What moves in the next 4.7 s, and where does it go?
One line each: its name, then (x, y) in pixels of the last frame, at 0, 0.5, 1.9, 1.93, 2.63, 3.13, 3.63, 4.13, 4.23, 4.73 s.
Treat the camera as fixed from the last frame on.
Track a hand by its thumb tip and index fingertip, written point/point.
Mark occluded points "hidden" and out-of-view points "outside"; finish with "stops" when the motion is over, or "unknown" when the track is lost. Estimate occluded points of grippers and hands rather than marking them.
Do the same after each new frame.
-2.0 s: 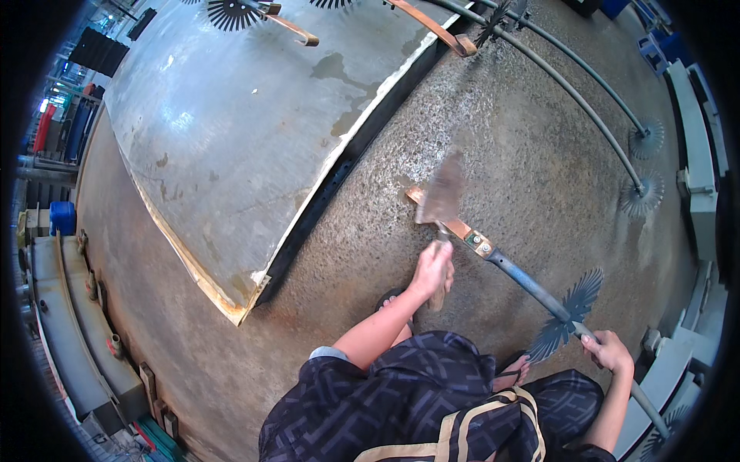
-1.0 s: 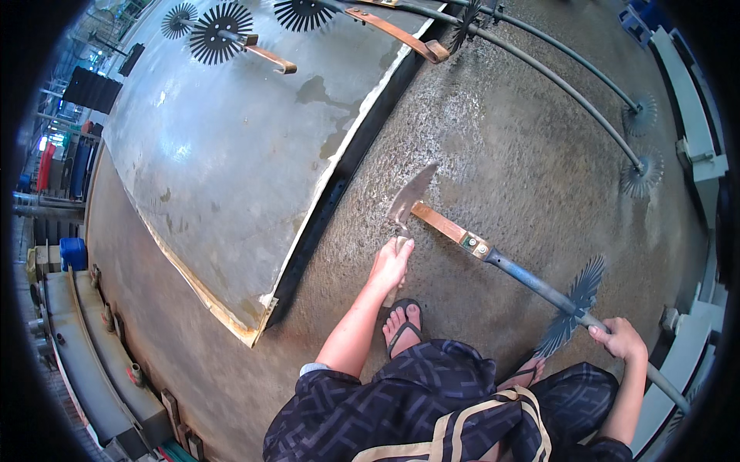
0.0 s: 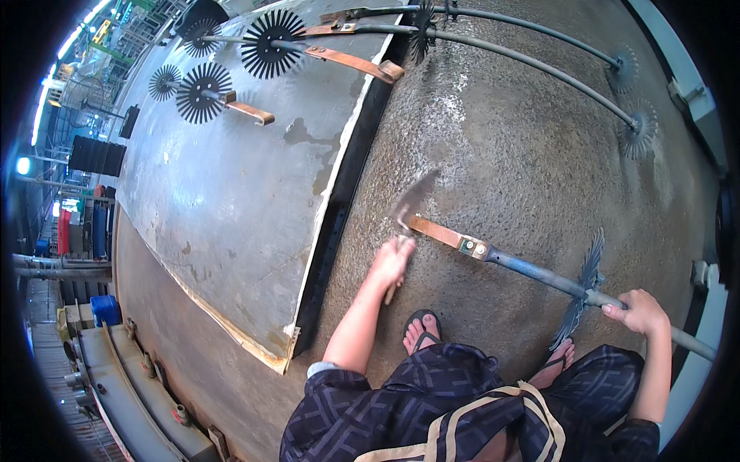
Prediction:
metal trowel with wooden handle: (401, 218) (409, 222) (393, 222) (393, 224) (396, 229) (395, 237) (394, 242) (394, 236) stops
metal rod with spiked disc and copper hook: (554, 280) (552, 280) (551, 280) (551, 282) (551, 289) (556, 295) stops
left hand: (410, 241)/(403, 245) (414, 249)/(409, 253) (406, 247)/(394, 249) (406, 250)/(393, 253) (414, 255)/(401, 256) (410, 263)/(402, 269) (402, 269)/(397, 272) (403, 263)/(401, 273) stops

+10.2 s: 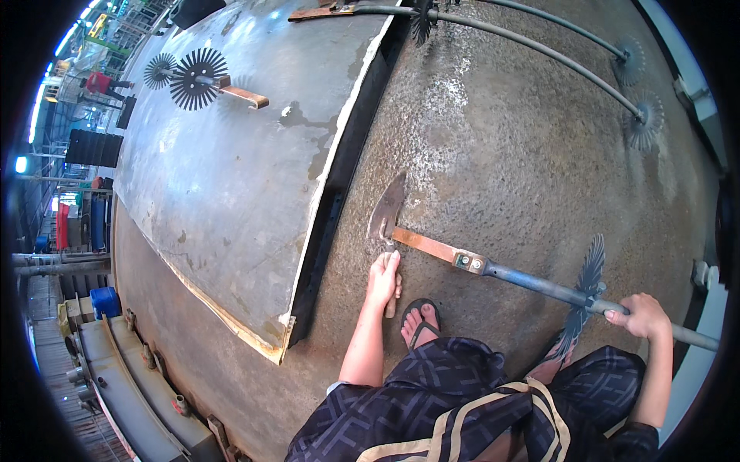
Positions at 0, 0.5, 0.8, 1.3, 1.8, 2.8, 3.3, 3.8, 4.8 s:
metal trowel with wooden handle: (383, 228) (382, 226) (383, 225) (383, 228) (382, 233) (392, 242) (400, 246) (384, 245) (376, 245)
left hand: (397, 253)/(396, 265) (395, 253)/(396, 264) (397, 253)/(395, 265) (396, 254)/(395, 265) (396, 259)/(396, 270) (407, 273)/(393, 276) (410, 277)/(399, 279) (398, 274)/(386, 278) (382, 281)/(375, 277)

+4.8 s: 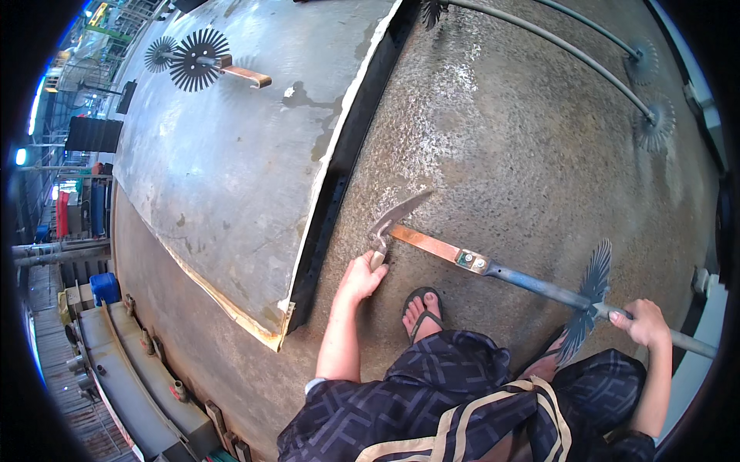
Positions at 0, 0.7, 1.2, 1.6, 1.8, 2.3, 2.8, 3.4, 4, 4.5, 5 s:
metal trowel with wooden handle: (380, 230) (381, 226) (380, 228) (378, 228) (379, 228) (377, 228) (378, 233) (401, 240) (390, 233) (396, 233) (368, 228)
left hand: (386, 267)/(378, 262) (397, 265)/(391, 267) (399, 265)/(396, 267) (399, 263)/(395, 267) (398, 262)/(395, 266) (400, 262)/(396, 266) (407, 260)/(403, 269) (419, 268)/(412, 277) (416, 264)/(410, 272) (420, 268)/(415, 273) (398, 256)/(393, 261)

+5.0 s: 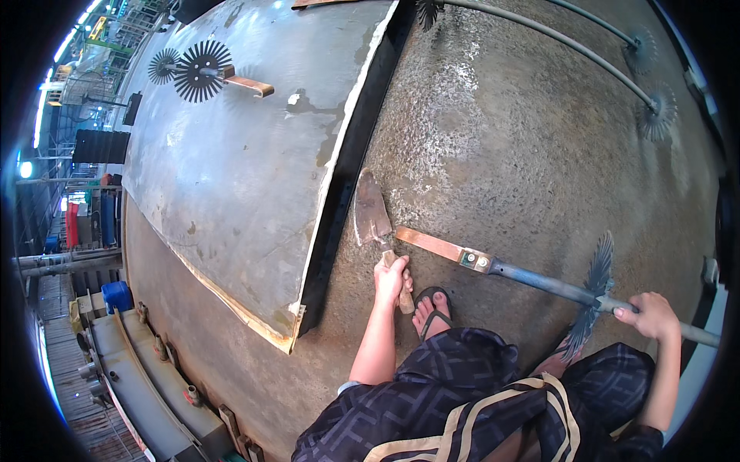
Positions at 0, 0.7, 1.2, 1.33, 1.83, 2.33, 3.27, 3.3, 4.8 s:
metal trowel with wooden handle: (376, 231) (380, 233) (380, 232) (381, 232) (381, 232) (380, 233) (380, 233) (381, 233) (389, 225)
right hand: (615, 317)/(632, 319) (615, 317)/(632, 320) (614, 316)/(632, 319) (614, 316)/(632, 318) (614, 316)/(632, 319) (614, 316)/(633, 318) (613, 317)/(633, 319) (613, 317)/(633, 319) (618, 333)/(633, 317)

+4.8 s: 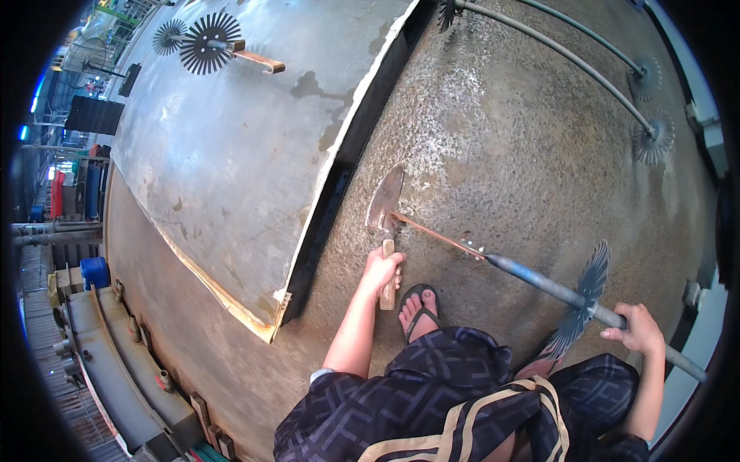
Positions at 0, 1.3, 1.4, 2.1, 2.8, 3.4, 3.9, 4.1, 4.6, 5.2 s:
metal trowel with wooden handle: (383, 218) (425, 225) (405, 210) (433, 224) (412, 212) (418, 201) (420, 204) (419, 201) (416, 201) (397, 194)
left hand: (404, 256)/(397, 258) (431, 260)/(413, 258) (418, 247)/(403, 249) (435, 258)/(420, 251) (425, 244)/(411, 248) (428, 233)/(422, 242) (431, 236)/(421, 246) (428, 231)/(421, 244) (425, 229)/(419, 241) (405, 215)/(409, 230)
right hand: (604, 339)/(619, 326) (602, 319)/(616, 327) stops

